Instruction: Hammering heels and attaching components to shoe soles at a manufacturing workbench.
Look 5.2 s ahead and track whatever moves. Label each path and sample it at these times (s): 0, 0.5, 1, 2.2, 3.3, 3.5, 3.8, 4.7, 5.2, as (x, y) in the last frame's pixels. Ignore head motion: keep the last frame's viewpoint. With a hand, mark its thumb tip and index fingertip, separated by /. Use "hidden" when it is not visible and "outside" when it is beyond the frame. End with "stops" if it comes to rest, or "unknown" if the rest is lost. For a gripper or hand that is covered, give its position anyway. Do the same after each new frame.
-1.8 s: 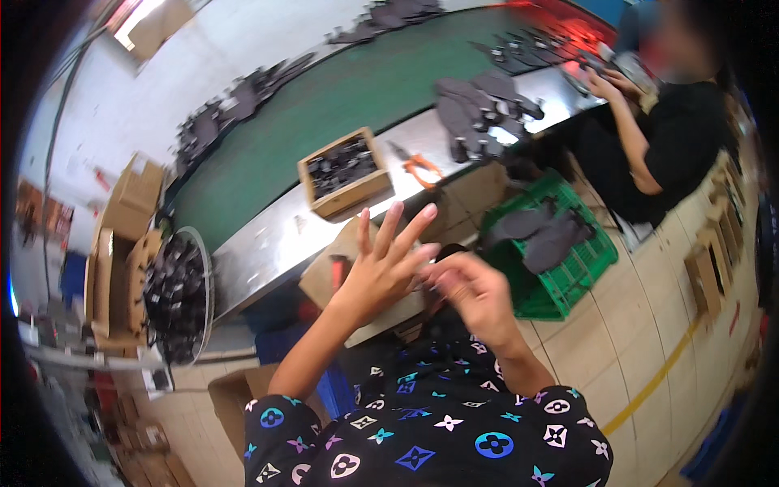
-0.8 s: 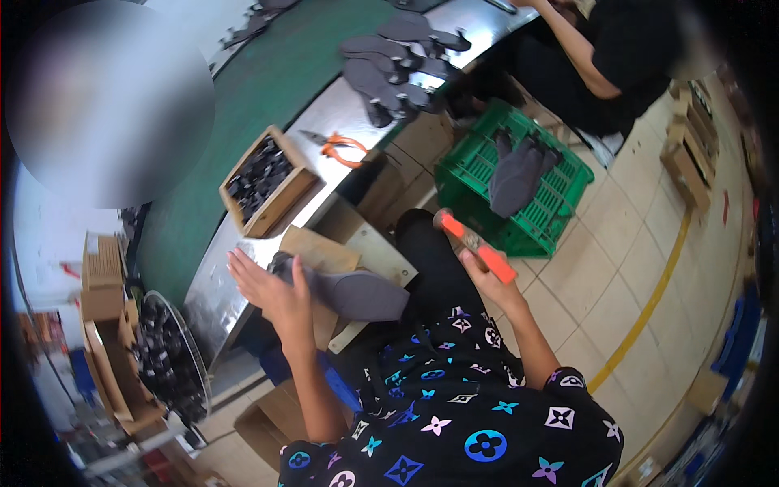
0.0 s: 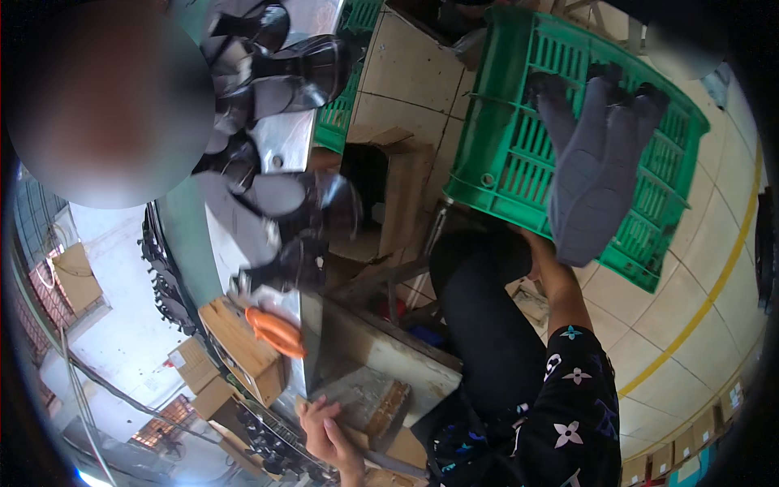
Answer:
red-headed hammer with wooden handle: hidden hidden hidden (607, 301) (608, 337) (491, 368) (406, 429) outside (277, 410)
dark heeled shoe sole: (383, 460) hidden hidden (375, 447) (356, 481) (356, 481) (356, 481) (356, 481) (377, 428)
dark heeled shoe sole: hidden hidden hidden (573, 355) (494, 446) (494, 446) (494, 446) hidden hidden
small black heel tip: hidden hidden hidden hidden hidden (235, 367) (236, 442) outside (297, 476)
left hand: (326, 419)/(335, 411) (332, 436)/(330, 424) (329, 428)/(334, 425) (344, 390)/(347, 386) (246, 339)/(242, 331) (242, 342)/(238, 337) (239, 413)/(232, 403) outside (312, 419)/(296, 408)
right hand: (505, 226)/(509, 220) (502, 265)/(504, 259) (534, 276)/(535, 268) (622, 315)/(621, 309) (575, 361)/(581, 342) (470, 402)/(478, 380) (376, 459)/(361, 443) outside (317, 444)/(305, 429)

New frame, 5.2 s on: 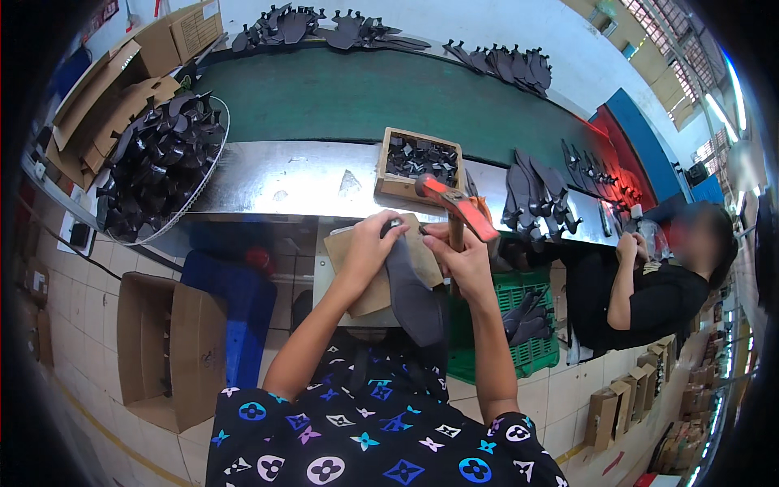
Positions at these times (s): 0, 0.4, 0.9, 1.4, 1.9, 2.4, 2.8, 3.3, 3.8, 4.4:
red-headed hammer with wooden handle: (456, 212) (414, 217) (444, 220) (456, 250) (466, 234) (397, 262) stops
dark heeled shoe sole: (410, 287) (406, 295) (404, 296) (405, 296) (406, 299) (407, 389) (411, 404) (398, 395) (519, 326) hidden
dark heeled shoe sole: hidden hidden hidden hidden hidden hidden hidden hidden (554, 194) (543, 179)
small black heel tip: (424, 229) (414, 229) (404, 230) (403, 234) (403, 234) (413, 320) (426, 336) (423, 324) hidden hidden
left hand: (403, 229)/(394, 211) (406, 241)/(403, 222) (399, 240)/(402, 229) (402, 254)/(383, 193) (393, 264)/(394, 244) (410, 346)/(418, 353) (423, 363)/(435, 376) (417, 351)/(425, 369) (429, 286)/(424, 251) (385, 274)/(384, 250)
right hand: (427, 243)/(430, 230) (415, 236)/(413, 220) (438, 256)/(441, 239) (444, 276)/(447, 261) (459, 268)/(461, 247) (416, 302)/(396, 280) (449, 331)/(404, 347) (438, 318)/(391, 322) (535, 325)/(535, 318) (529, 203)/(536, 201)

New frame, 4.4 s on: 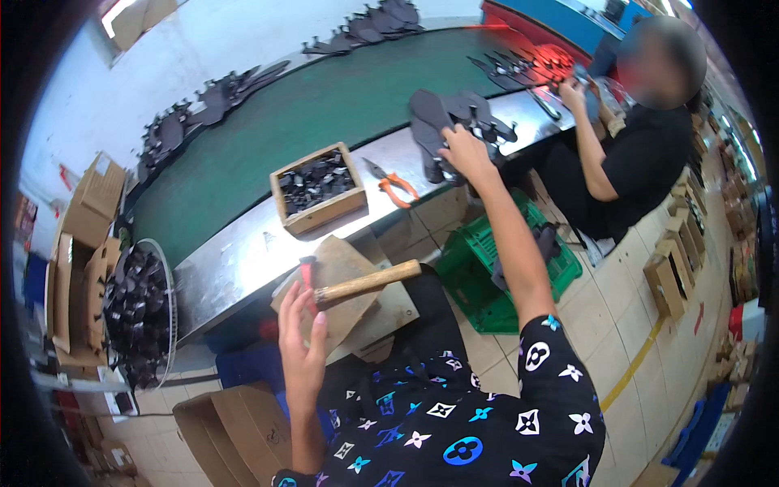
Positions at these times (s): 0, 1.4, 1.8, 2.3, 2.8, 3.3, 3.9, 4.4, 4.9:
red-headed hammer with wooden handle: (341, 290) (468, 264) (448, 217) (528, 243) (516, 240) (477, 246) (426, 280) (384, 237) (330, 223)
dark heeled shoe sole: (435, 122) (329, 319) (329, 319) (329, 319) (329, 319) (329, 319) (329, 319) (335, 324) (361, 327)
small black heel tip: hidden hidden hidden hidden hidden (305, 180) (349, 331) (351, 287) (329, 260)
left hand: (322, 315)/(313, 293) (304, 185)/(299, 185) (310, 214)/(309, 211) (304, 198)/(301, 194) (308, 177)/(305, 172) (305, 190)/(303, 176) (337, 358)/(337, 343) (319, 280)/(291, 264) (334, 280)/(323, 266)
right hand: (450, 147)/(457, 140) (444, 291)/(448, 302) (407, 259)/(398, 247) (461, 244)/(446, 242) (473, 257)/(459, 263) (437, 264)/(427, 263) (370, 327)/(356, 305) (351, 299)/(352, 284) (335, 265)/(329, 251)

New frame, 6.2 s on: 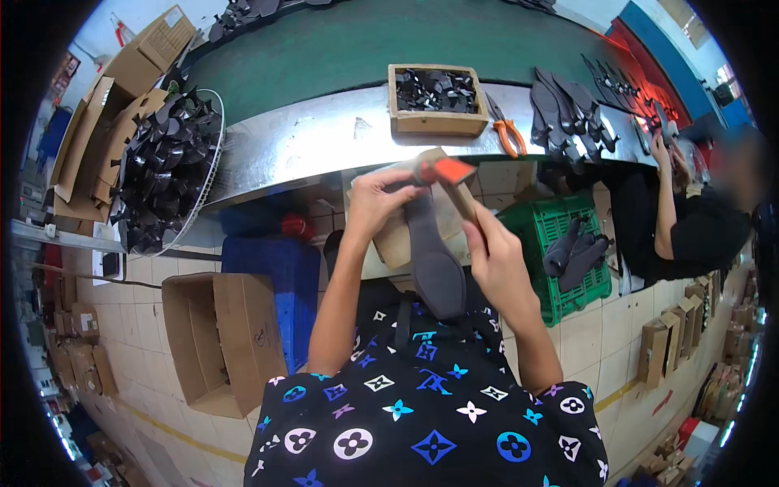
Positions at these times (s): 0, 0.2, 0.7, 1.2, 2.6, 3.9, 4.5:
red-headed hammer with wooden handle: (452, 180) (591, 195) (453, 192) (414, 223) (421, 225) stops
dark heeled shoe sole: (432, 253) (431, 252) (433, 252) (435, 333) (431, 398) hidden hidden
small black heel tip: (419, 179) (418, 181) (426, 215) (440, 270) (473, 361) hidden hidden
left hand: (416, 191)/(419, 177) (422, 202)/(399, 155) (419, 203)/(412, 172) (443, 295)/(452, 304) (457, 385)/(446, 382) (289, 224)/(296, 209) (297, 275)/(322, 261)
right hand: (479, 230)/(482, 205) (517, 254)/(524, 215) (473, 232)/(477, 198) (451, 237)/(439, 212) (483, 374)/(469, 345) (517, 266)/(510, 263) (557, 158)/(564, 151)

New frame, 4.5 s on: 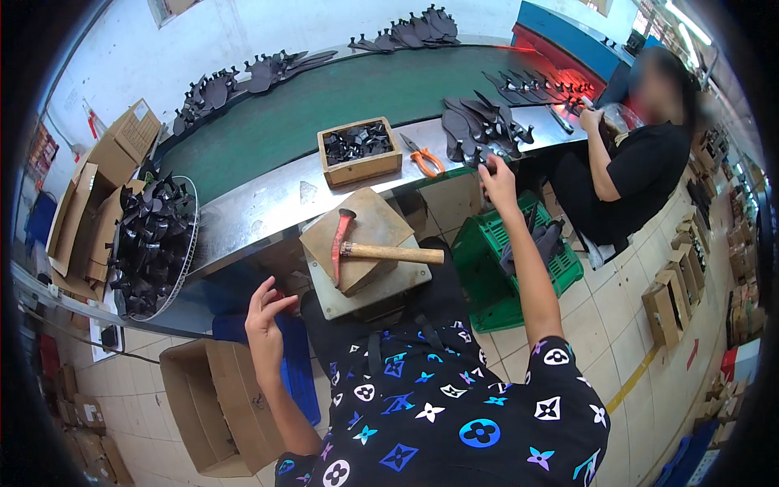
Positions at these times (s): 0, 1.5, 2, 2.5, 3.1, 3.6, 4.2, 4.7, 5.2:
red-headed hammer with wooden handle: (365, 251) (505, 251) (517, 256) (504, 236) (452, 156) (416, 166) (426, 161) (375, 156) (331, 217)
dark heeled shoe sole: (482, 149) (360, 264) (361, 258) (361, 258) (361, 258) (361, 258) (361, 258) (366, 271) (382, 282)
small black heel tip: hidden hidden hidden (355, 137) (384, 207) (382, 227) (379, 227) (360, 202) (360, 211)
left hand: (273, 311)/(291, 295) (355, 194)/(339, 171) (351, 151)/(352, 152) (353, 139)/(357, 134) (372, 208)/(376, 201) (369, 228)/(369, 213) (373, 238)/(368, 216) (362, 217)/(352, 202) (359, 228)/(344, 209)
right hand: (483, 166)/(488, 158) (481, 282)/(478, 277) (484, 278)/(481, 275) (469, 262)/(462, 248) (408, 213)/(402, 203) (386, 232)/(384, 223) (387, 232)/(384, 228) (372, 206)/(369, 202) (365, 221)/(359, 210)

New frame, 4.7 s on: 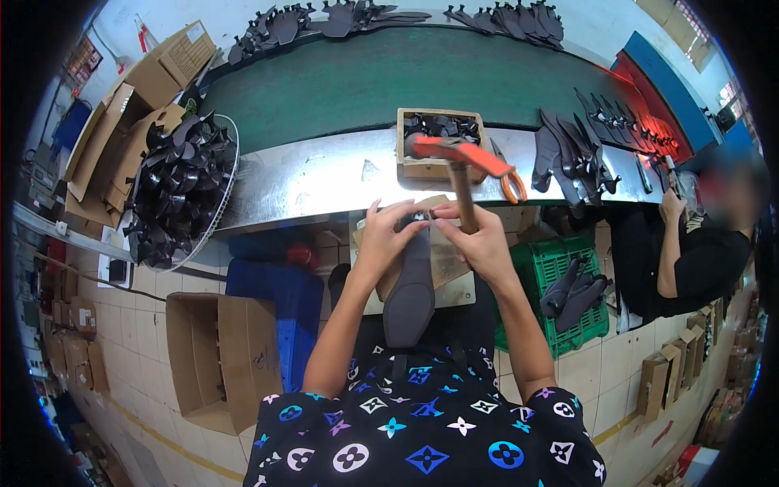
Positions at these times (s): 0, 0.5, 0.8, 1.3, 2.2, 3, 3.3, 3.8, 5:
red-headed hammer with wooden handle: (460, 164) (390, 218) (469, 200) (455, 234) (409, 258) (412, 266) (412, 266) (412, 266) (515, 290)
dark heeled shoe sole: (411, 282) (423, 296) (424, 291) (422, 287) (444, 377) (460, 377) (219, 122) hidden hidden
dark heeled shoe sole: hidden hidden hidden hidden hidden hidden hidden (558, 155) (407, 283)
small black heel tip: (430, 214) (424, 220) (421, 223) (417, 219) (446, 315) (226, 208) (167, 173) hidden hidden
left hand: (425, 227)/(418, 206) (417, 236)/(406, 209) (421, 235)/(422, 220) (420, 247)/(381, 186) (445, 343)/(452, 342) (457, 328)/(457, 320) (187, 154)/(184, 163) (123, 182)/(116, 195) (405, 234)/(384, 204)
right hand: (442, 225)/(440, 217) (429, 237)/(426, 222) (469, 263)/(473, 235) (476, 283)/(477, 257) (451, 272)/(444, 249) (451, 314)/(436, 309) (510, 245)/(493, 222) (581, 206)/(583, 200) (495, 308)/(497, 313)

